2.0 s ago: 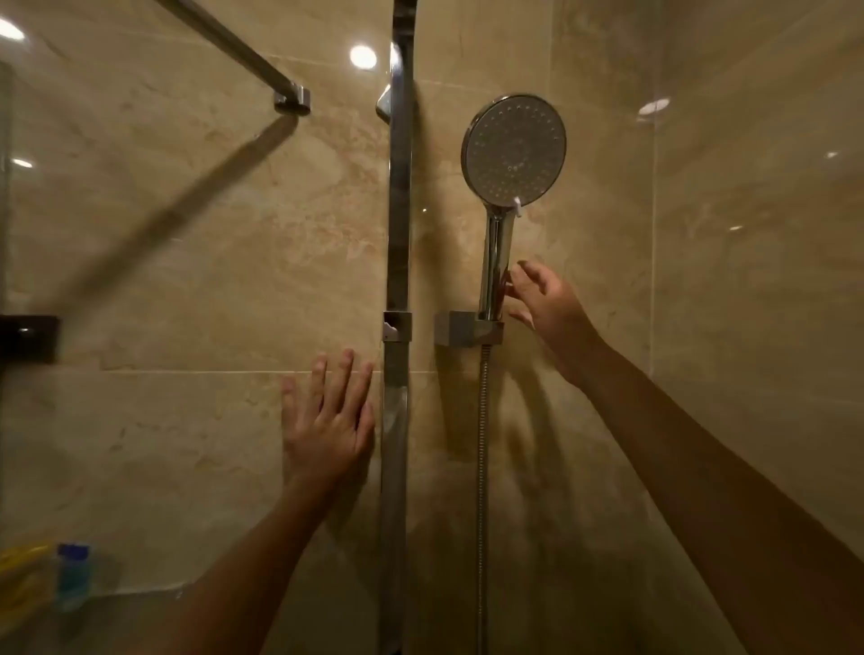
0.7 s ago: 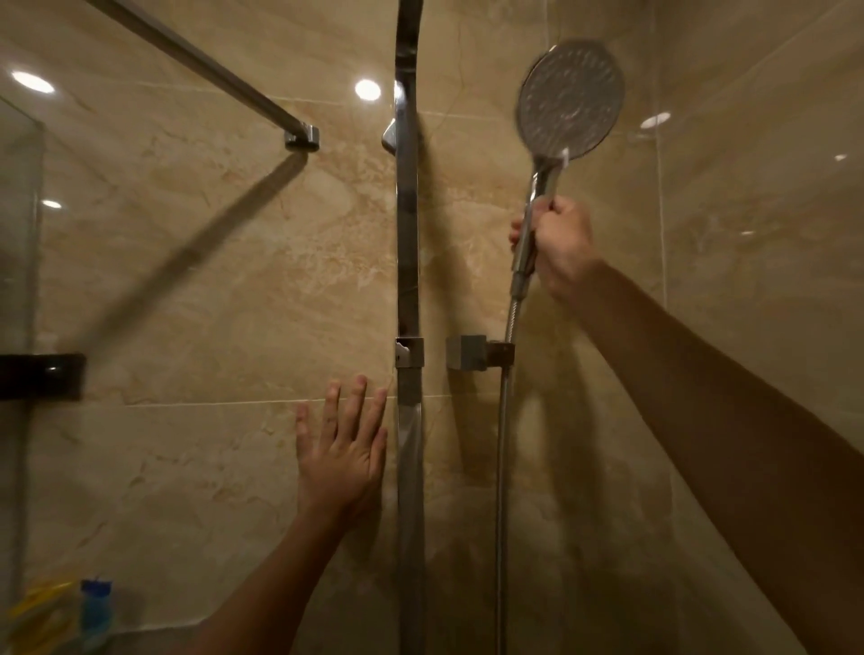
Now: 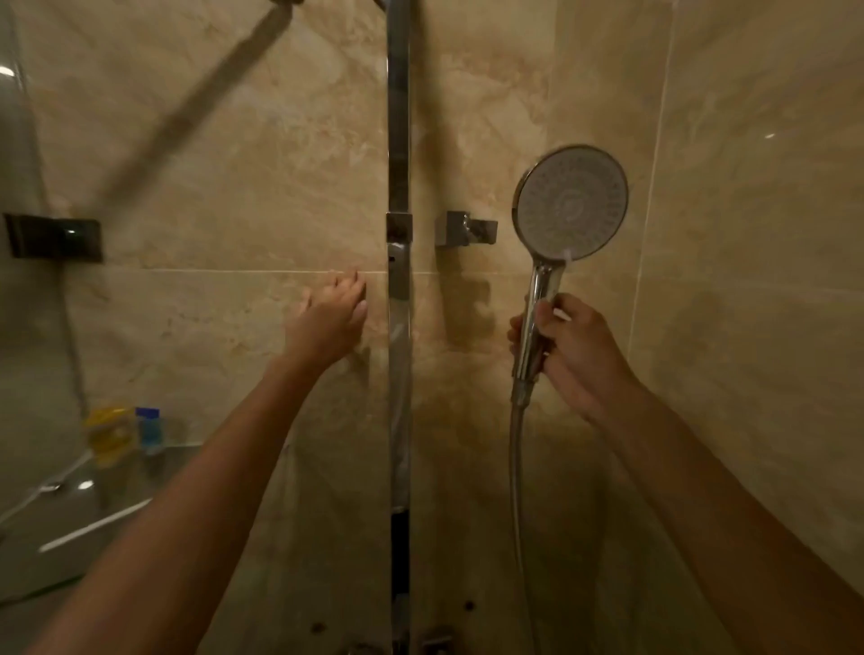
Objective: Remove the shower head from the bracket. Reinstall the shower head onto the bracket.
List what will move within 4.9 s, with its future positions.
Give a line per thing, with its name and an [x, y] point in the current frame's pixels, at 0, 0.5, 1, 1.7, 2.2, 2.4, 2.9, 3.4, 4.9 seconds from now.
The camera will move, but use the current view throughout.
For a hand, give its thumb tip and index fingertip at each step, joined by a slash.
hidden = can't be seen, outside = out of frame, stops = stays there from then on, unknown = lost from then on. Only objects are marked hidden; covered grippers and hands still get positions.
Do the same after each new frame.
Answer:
chrome handheld shower head: [560, 236] [447, 362] [389, 418] [360, 403] [308, 427] [350, 412] [337, 402] [409, 409] [388, 384]
flexible metal shower hose: [517, 520] outside outside outside outside outside outside outside outside
left hand: [362, 304]/[359, 286] [394, 566]/[412, 549] [328, 622]/[357, 639] outside [357, 648]/outside [338, 633]/outside [344, 629]/outside [355, 620]/[376, 654] [393, 563]/[407, 594]
right hand: [536, 308]/[525, 308] [418, 431]/[405, 432] [362, 487]/[342, 498] [350, 476]/[309, 479] [298, 527]/[307, 509] [314, 501]/[328, 501] [311, 491]/[337, 483] [368, 496]/[351, 460] [371, 456]/[389, 452]

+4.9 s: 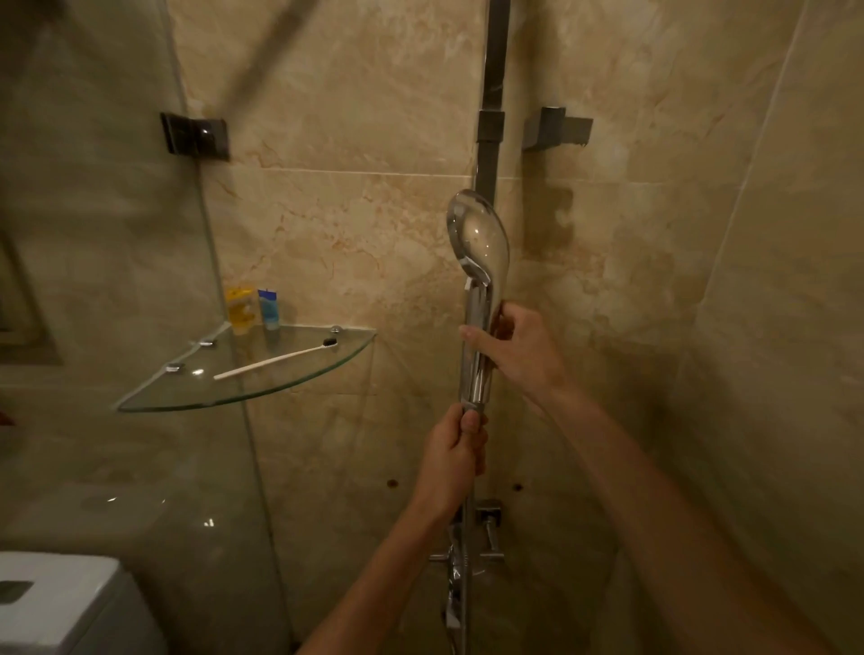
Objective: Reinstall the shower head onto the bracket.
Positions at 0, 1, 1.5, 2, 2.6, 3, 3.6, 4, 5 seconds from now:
chrome handheld shower head: [483, 262] [516, 253] [515, 254] [495, 246] [493, 245] [497, 247] [499, 256] [497, 257] [470, 246]
flexible metal shower hose: [466, 547] [463, 534] [467, 534] [468, 535] [456, 527] [452, 519] [445, 520] [431, 524] [445, 533]
left hand: [473, 412]/[485, 433] [470, 403]/[480, 423] [474, 404]/[482, 425] [476, 399]/[487, 417] [464, 395]/[473, 412] [458, 389]/[465, 406] [450, 395]/[456, 411] [434, 400]/[441, 418] [449, 409]/[455, 430]
right hand: [461, 327]/[474, 328] [458, 335]/[473, 327] [472, 320]/[474, 313] [465, 311]/[474, 307] [461, 315]/[473, 320] [471, 314]/[461, 309] [447, 305]/[452, 314] [437, 316]/[449, 326] [453, 295]/[435, 300]

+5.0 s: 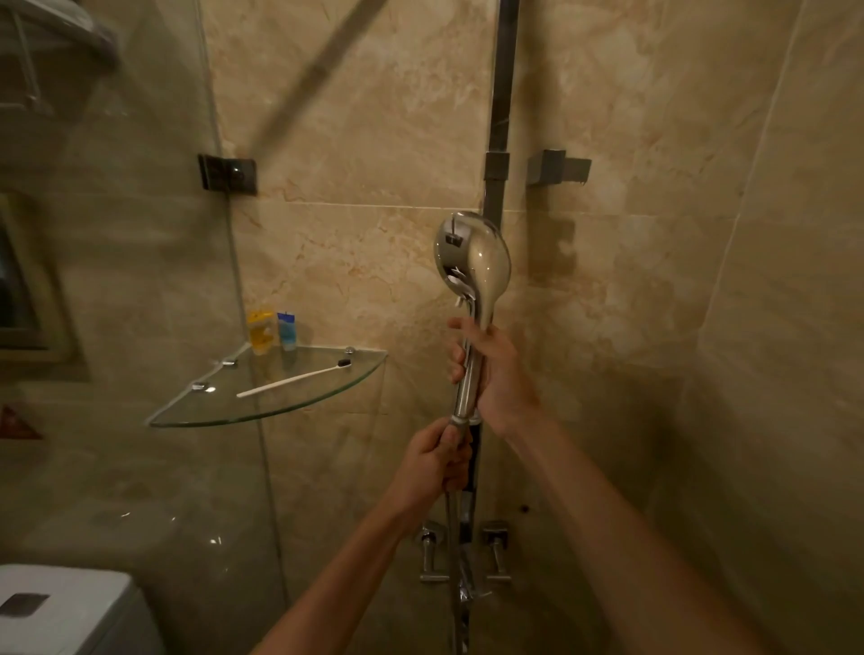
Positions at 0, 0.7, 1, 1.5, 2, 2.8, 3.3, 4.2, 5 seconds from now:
chrome handheld shower head: [478, 277] [478, 281] [494, 278] [501, 273] [499, 277] [478, 269] [478, 269] [520, 278] [498, 271]
flexible metal shower hose: [454, 547] [441, 542] [439, 541] [444, 536] [433, 533] [446, 530] [453, 533] [449, 529] [467, 530]
left hand: [458, 428]/[463, 448] [448, 422]/[455, 442] [446, 413]/[455, 431] [452, 415]/[455, 435] [437, 409]/[443, 428] [448, 412]/[454, 433] [459, 415]/[466, 438] [455, 413]/[462, 434] [478, 422]/[483, 439]
right hand: [462, 321]/[445, 326] [456, 353]/[453, 345] [437, 338]/[455, 332] [446, 351]/[453, 344] [441, 340]/[449, 349] [438, 338]/[462, 331] [455, 346]/[447, 341] [457, 351]/[476, 344] [462, 340]/[482, 347]

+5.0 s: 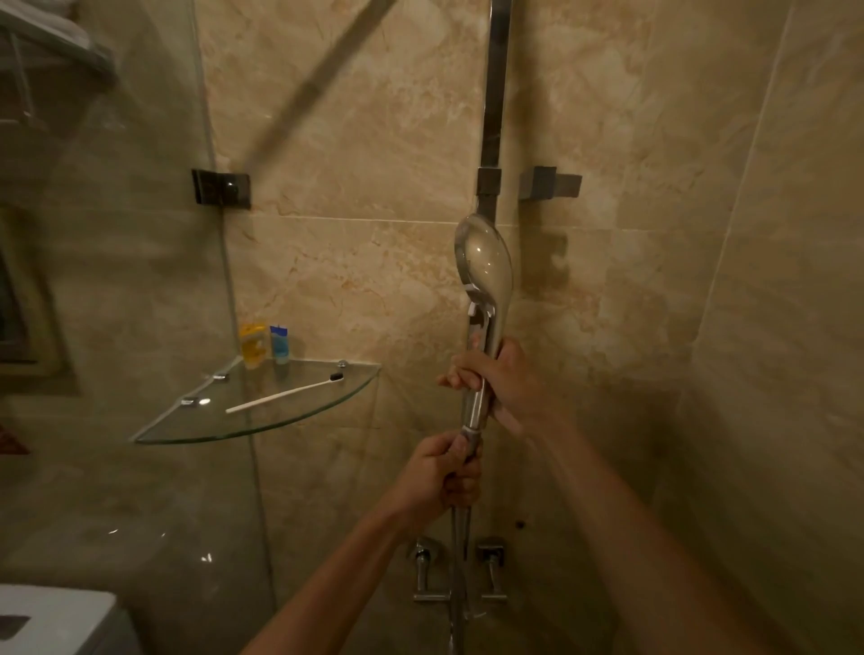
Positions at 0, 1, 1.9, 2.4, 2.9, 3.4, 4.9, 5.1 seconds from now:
chrome handheld shower head: [489, 286] [503, 279] [565, 223] [623, 142] [615, 79] [599, 42] [608, 29] [619, 19]
flexible metal shower hose: [458, 551] [456, 548] [454, 510] [451, 466] [456, 415] [460, 408] [454, 414] [455, 414]
left hand: [469, 439]/[474, 457] [462, 428]/[468, 447] [459, 409]/[464, 425] [458, 364]/[464, 381] [463, 316]/[477, 332] [467, 311]/[479, 326] [460, 320]/[474, 337] [463, 315]/[476, 333]
right hand: [453, 355]/[473, 363] [471, 345]/[459, 342] [539, 284]/[532, 280] [607, 206]/[599, 197] [599, 136]/[591, 137] [590, 100]/[580, 103] [586, 96]/[579, 100] [596, 93]/[592, 85]

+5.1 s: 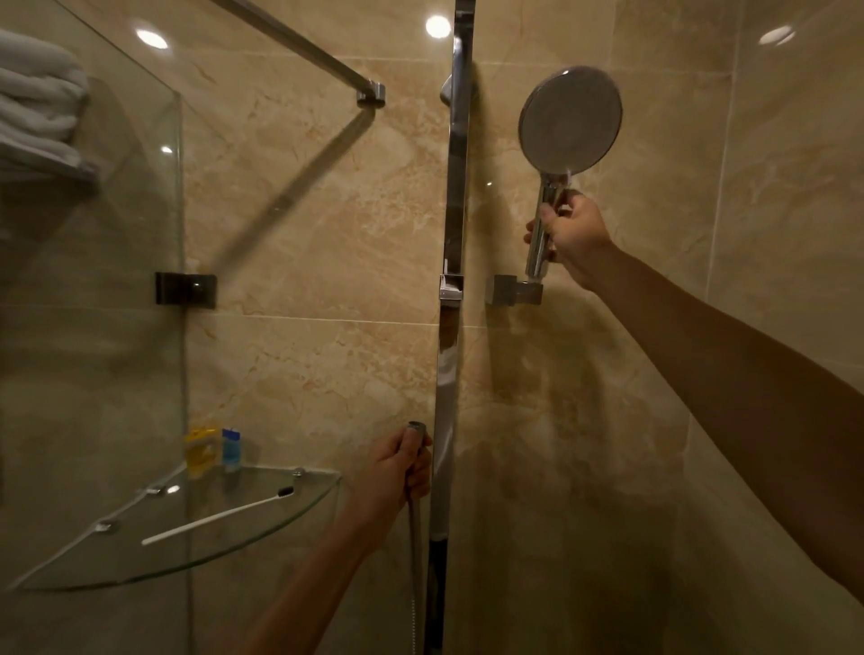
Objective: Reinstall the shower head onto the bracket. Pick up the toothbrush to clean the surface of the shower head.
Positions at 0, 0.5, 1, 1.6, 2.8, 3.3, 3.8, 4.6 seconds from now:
chrome handheld shower head: [563, 151] [638, 176] [723, 203] [680, 223] [659, 234] [602, 301] [522, 393] [503, 422]
flexible metal shower hose: [416, 543] [556, 498] [678, 426] [652, 446] outside stops
white toothbrush with black bristles: [220, 516] [220, 516] [220, 516] [220, 516] [220, 516] [220, 516] [220, 516] [210, 497]
left hand: [418, 431]/[432, 453] [544, 338]/[553, 347] [561, 264]/[557, 245] [530, 261]/[529, 264] [515, 299]/[516, 285] [330, 395]/[342, 411] [223, 510]/[219, 498] [218, 490]/[220, 495]
right hand: [549, 212]/[545, 204] [613, 234]/[607, 235] [682, 263]/[673, 264] [650, 280]/[636, 284] [630, 301]/[613, 301] [568, 361]/[556, 363] [499, 454]/[493, 459] [489, 485]/[482, 482]

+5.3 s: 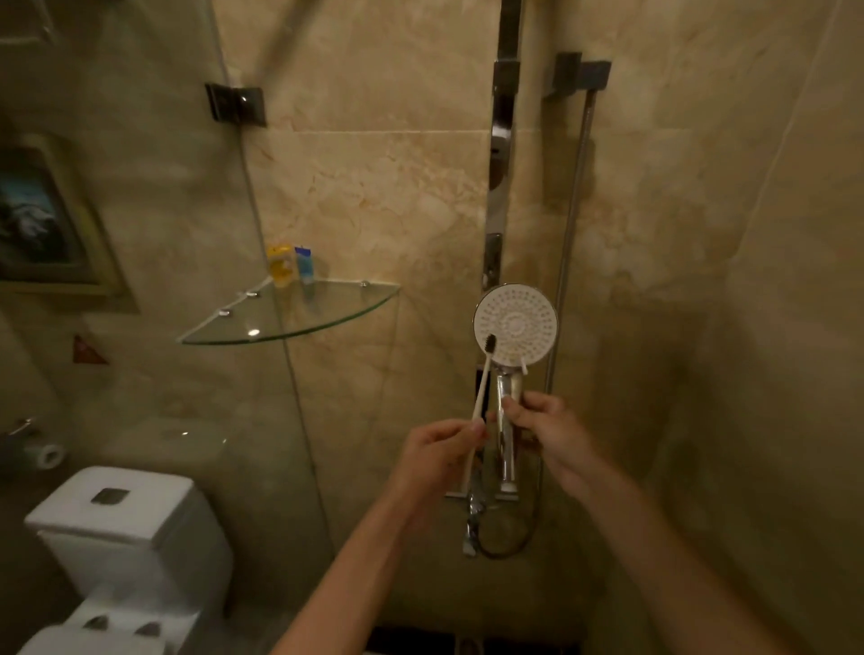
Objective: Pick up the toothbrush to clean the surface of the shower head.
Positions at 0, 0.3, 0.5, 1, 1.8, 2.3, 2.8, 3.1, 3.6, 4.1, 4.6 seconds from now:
chrome handheld shower head: [513, 348] [501, 384] [507, 403] [500, 429] [424, 539] [414, 572] [419, 577] [428, 575] [432, 566] [442, 563] [445, 564]
white toothbrush with black bristles: [479, 405] [504, 447] [487, 457] [479, 474] [454, 520] [436, 552] [423, 572] [440, 546] [430, 571] [451, 554] [468, 528]
left hand: [488, 427]/[495, 437] [511, 465]/[516, 472] [496, 482]/[508, 490] [491, 509]/[505, 512] [408, 601]/[414, 610] [390, 615]/[398, 642] [393, 618]/[396, 651] [400, 615]/[403, 647] [411, 604]/[415, 635] [422, 600]/[425, 627] [420, 604]/[427, 628]
right hand: [501, 403]/[493, 405] [495, 444]/[481, 441] [493, 449]/[476, 459] [472, 479]/[466, 492] [479, 516]/[471, 530] [459, 543]/[476, 575] [445, 572]/[456, 606] [460, 541]/[479, 580] [451, 573]/[468, 606] [469, 558]/[485, 592] [484, 533]/[497, 565]

